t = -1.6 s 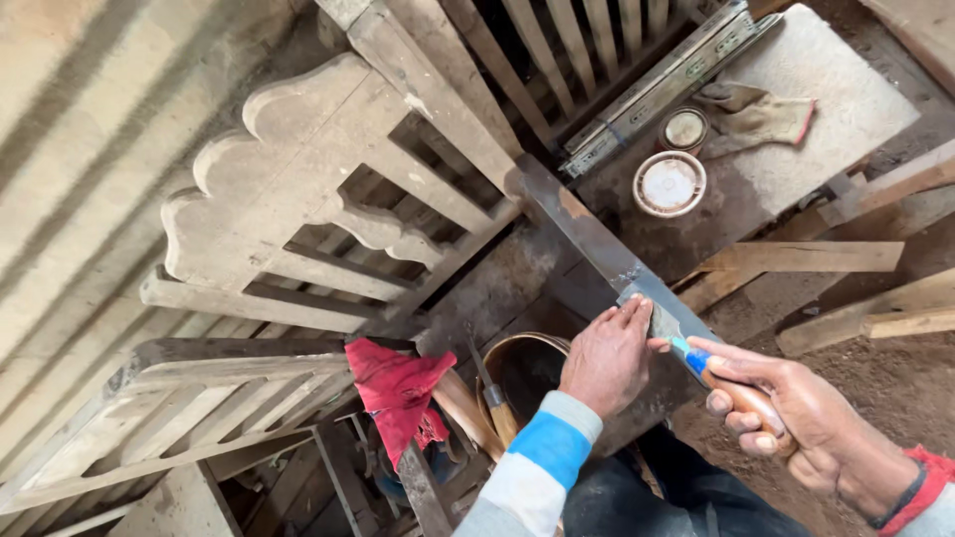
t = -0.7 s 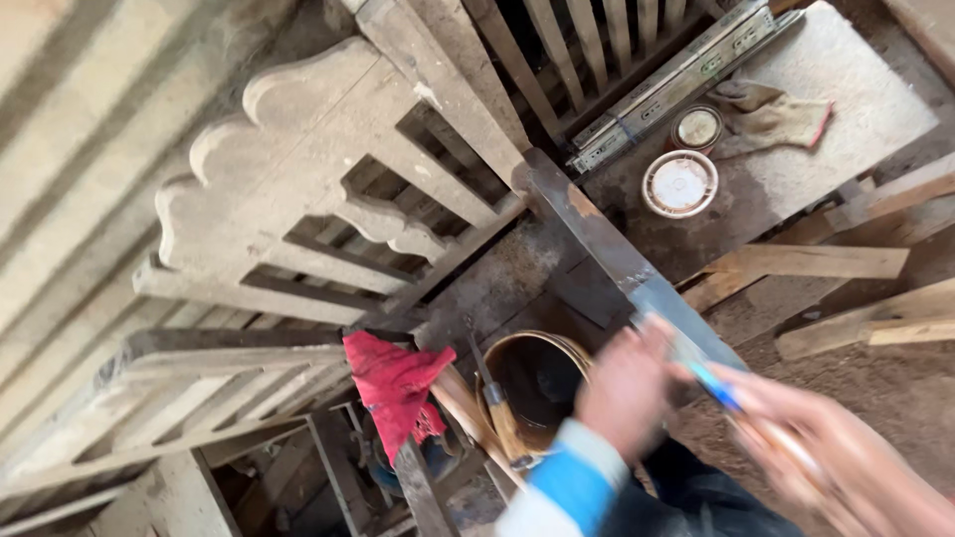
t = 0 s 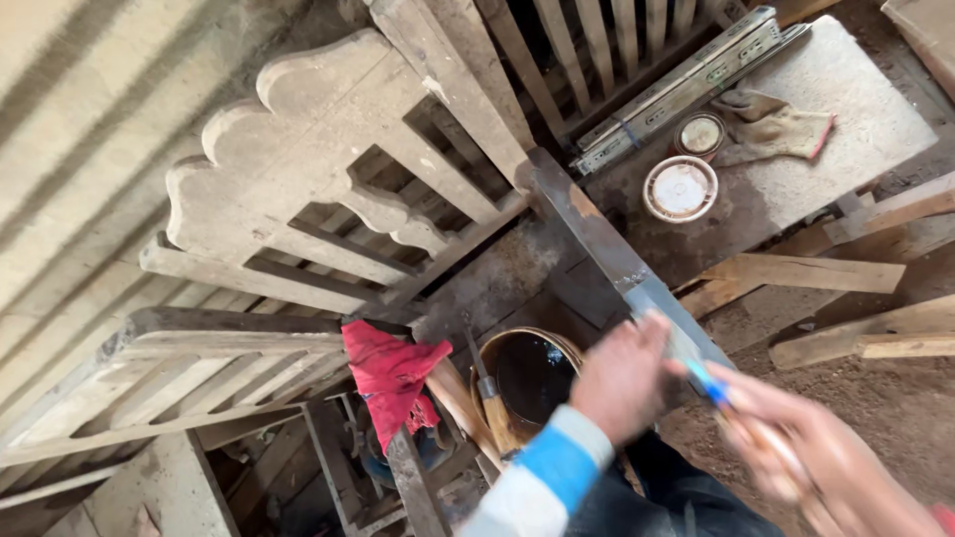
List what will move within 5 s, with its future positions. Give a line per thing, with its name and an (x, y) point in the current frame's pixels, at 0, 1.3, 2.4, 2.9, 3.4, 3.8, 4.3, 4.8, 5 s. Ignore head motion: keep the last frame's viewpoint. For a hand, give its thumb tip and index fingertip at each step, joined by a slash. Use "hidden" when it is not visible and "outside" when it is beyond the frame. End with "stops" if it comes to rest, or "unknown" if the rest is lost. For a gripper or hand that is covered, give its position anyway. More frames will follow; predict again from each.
wide chisel with wooden handle and blue collar: (713, 389) (586, 394) (555, 445) (503, 461) (514, 461) (521, 457) (525, 451) (514, 442) (501, 439)
left hand: (677, 378)/(664, 338) (459, 382)/(433, 340) (402, 451)/(401, 394) (421, 443)/(416, 441) (410, 415)/(422, 454) (370, 402)/(427, 436) (407, 390)/(440, 393) (401, 395)/(402, 379) (384, 400)/(378, 383)
right hand: (745, 398)/(716, 376) (654, 392)/(595, 360) (604, 392)/(555, 378) (543, 408)/(523, 417) (548, 410)/(524, 422) (551, 415)/(514, 414) (553, 413)/(516, 413) (532, 407)/(509, 423) (515, 405)/(495, 422)

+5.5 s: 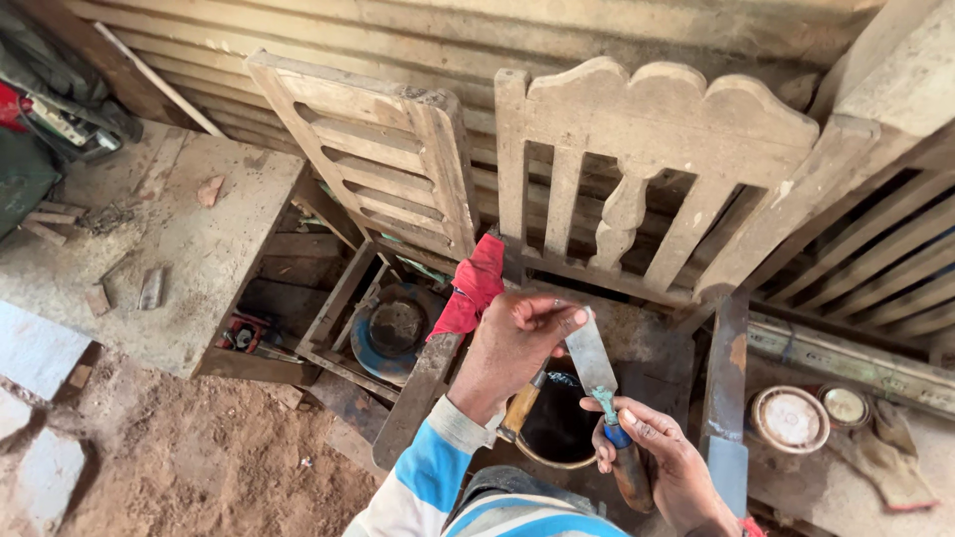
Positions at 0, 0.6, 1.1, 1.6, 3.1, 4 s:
wide chisel with wooden handle and blue collar: (612, 421) (596, 428) (599, 434) (611, 426) outside outside
left hand: (582, 316)/(584, 315) (580, 325)/(583, 320) (585, 326)/(581, 316) (579, 322)/(572, 313) (648, 410)/(651, 401) outside
right hand: (624, 408)/(582, 406) (607, 415)/(567, 412) (608, 423)/(572, 415) (599, 427)/(595, 402) outside outside

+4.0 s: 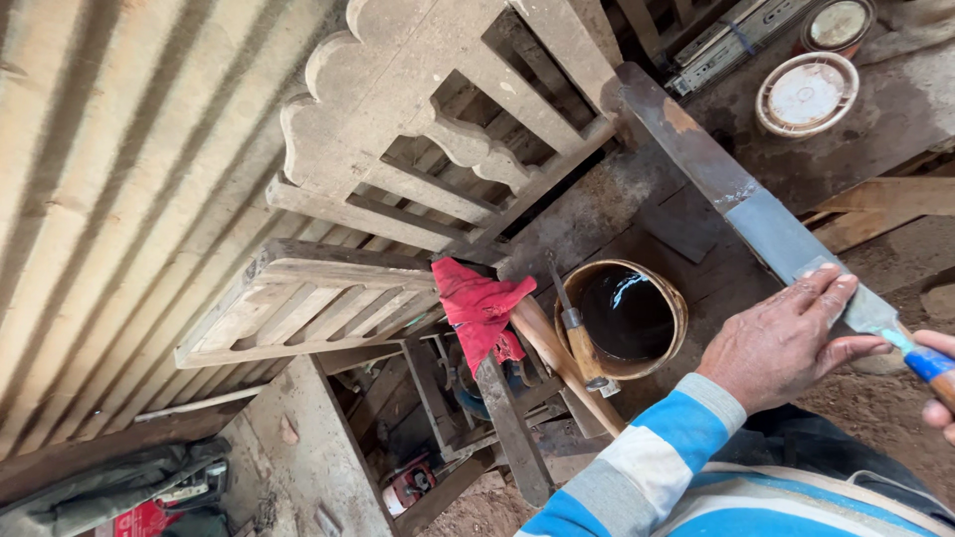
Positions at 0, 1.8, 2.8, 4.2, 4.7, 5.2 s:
wide chisel with wooden handle and blue collar: (922, 358) (887, 370) (894, 360) (853, 346) (855, 345) (872, 346)
left hand: (875, 352)/(841, 284) (839, 340)/(815, 289) (857, 341)/(834, 280) (797, 318)/(806, 270) (798, 319)/(806, 264) (794, 315)/(798, 262)
right hand: (921, 373)/(913, 335) (887, 389)/(864, 356) (918, 386)/(883, 352) (860, 360)/(823, 335) (862, 355)/(827, 331) (874, 343)/(836, 310)

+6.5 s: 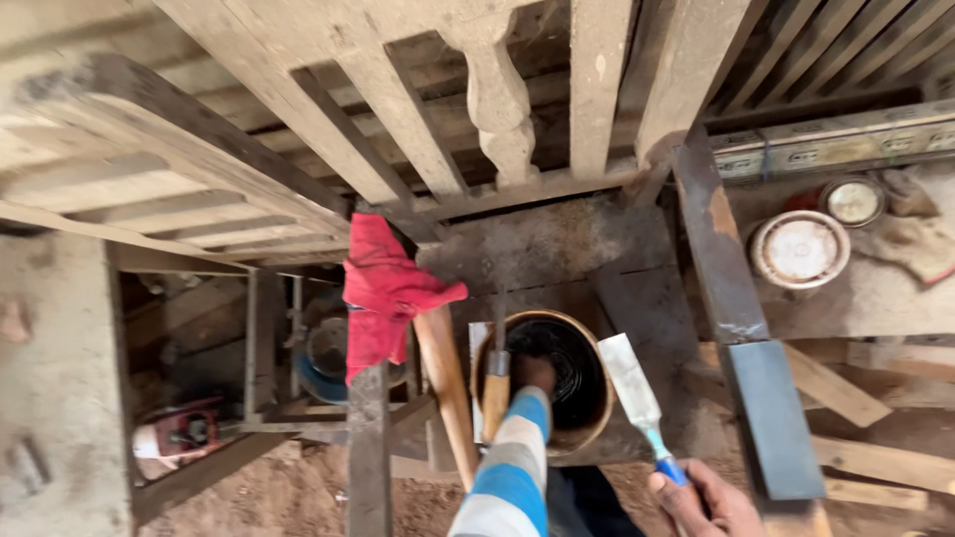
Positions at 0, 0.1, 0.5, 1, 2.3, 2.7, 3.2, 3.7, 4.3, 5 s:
wide chisel with wooden handle and blue collar: (662, 455) (660, 462) (617, 450) (641, 454) (662, 491) (670, 487) (795, 460) outside outside (805, 473)
left hand: (538, 333)/(545, 347) (533, 330)/(545, 346) (612, 431)/(609, 389) (567, 357)/(576, 349) (569, 365)/(569, 358) (571, 361)/(570, 353) (567, 354)/(570, 378) (538, 341)/(546, 349) outside/(833, 501) (773, 460)/(766, 390)
right hand: (648, 471)/(656, 475) (651, 478)/(654, 480) (618, 472)/(627, 504) (633, 491)/(642, 468) (644, 510)/(653, 481) (653, 508)/(654, 485) (787, 510)/(776, 498) outside outside (841, 528)/(797, 484)

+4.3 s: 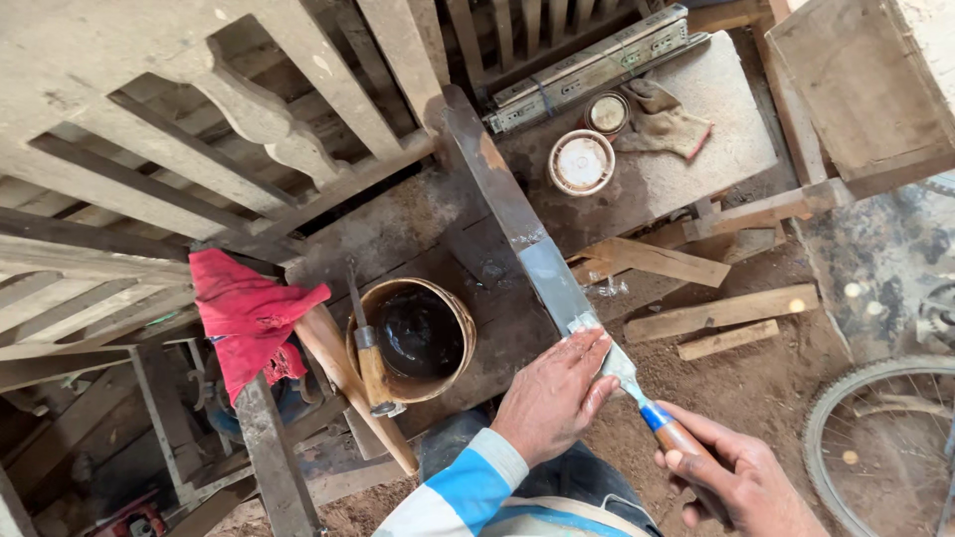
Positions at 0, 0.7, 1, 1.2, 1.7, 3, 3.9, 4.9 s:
wide chisel with wooden handle and blue collar: (649, 410) (590, 324) (643, 434) (604, 342) (591, 325) (640, 455) (636, 434) (631, 409)
left hand: (616, 379)/(605, 335) (567, 324)/(553, 275) (615, 400)/(590, 340) (572, 328)/(564, 282) (563, 314)/(553, 263) (597, 405)/(584, 343) (599, 393)/(584, 333) (597, 375)/(581, 319)
right hand: (669, 449)/(663, 414) (615, 351)/(592, 335) (653, 429)/(639, 392) (634, 376)/(615, 354) (617, 357)/(600, 334) (642, 430)/(629, 397) (637, 416)/(628, 383) (643, 404)/(629, 372)

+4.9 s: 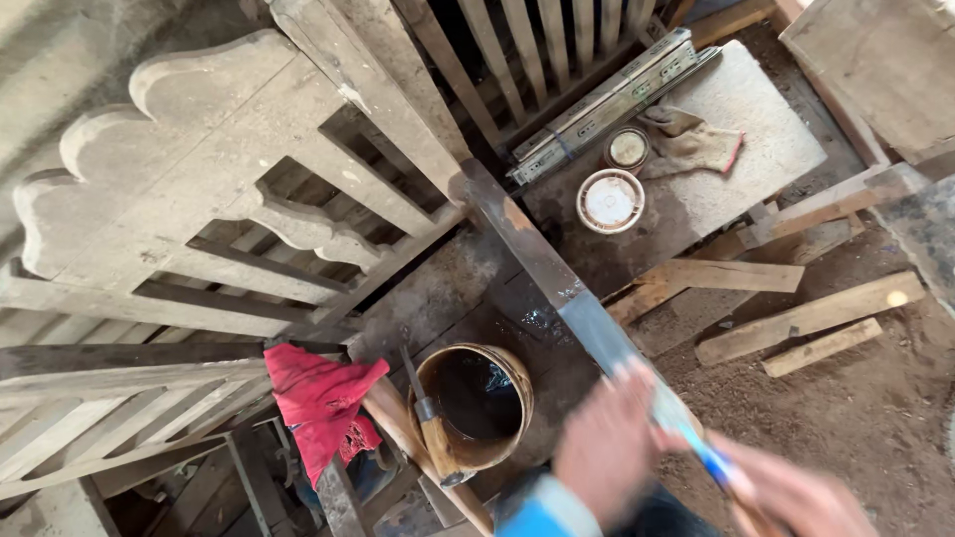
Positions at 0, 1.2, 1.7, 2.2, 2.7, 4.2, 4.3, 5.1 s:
wide chisel with wooden handle and blue collar: (712, 462) (703, 465) (713, 483) (717, 494) (724, 497) (736, 511) (714, 462) (652, 431)
left hand: (667, 430)/(638, 371) (644, 425)/(622, 369) (665, 447)/(626, 380) (670, 449)/(633, 384) (673, 460)/(641, 392) (687, 466)/(650, 399) (657, 430)/(631, 375) (628, 411)/(612, 355)
right hand: (725, 454)/(703, 419) (712, 473)/(689, 431) (706, 469)/(681, 427) (714, 460)/(691, 423) (717, 461)/(692, 421) (714, 467)/(694, 432) (705, 446)/(687, 415) (676, 456)/(656, 427)

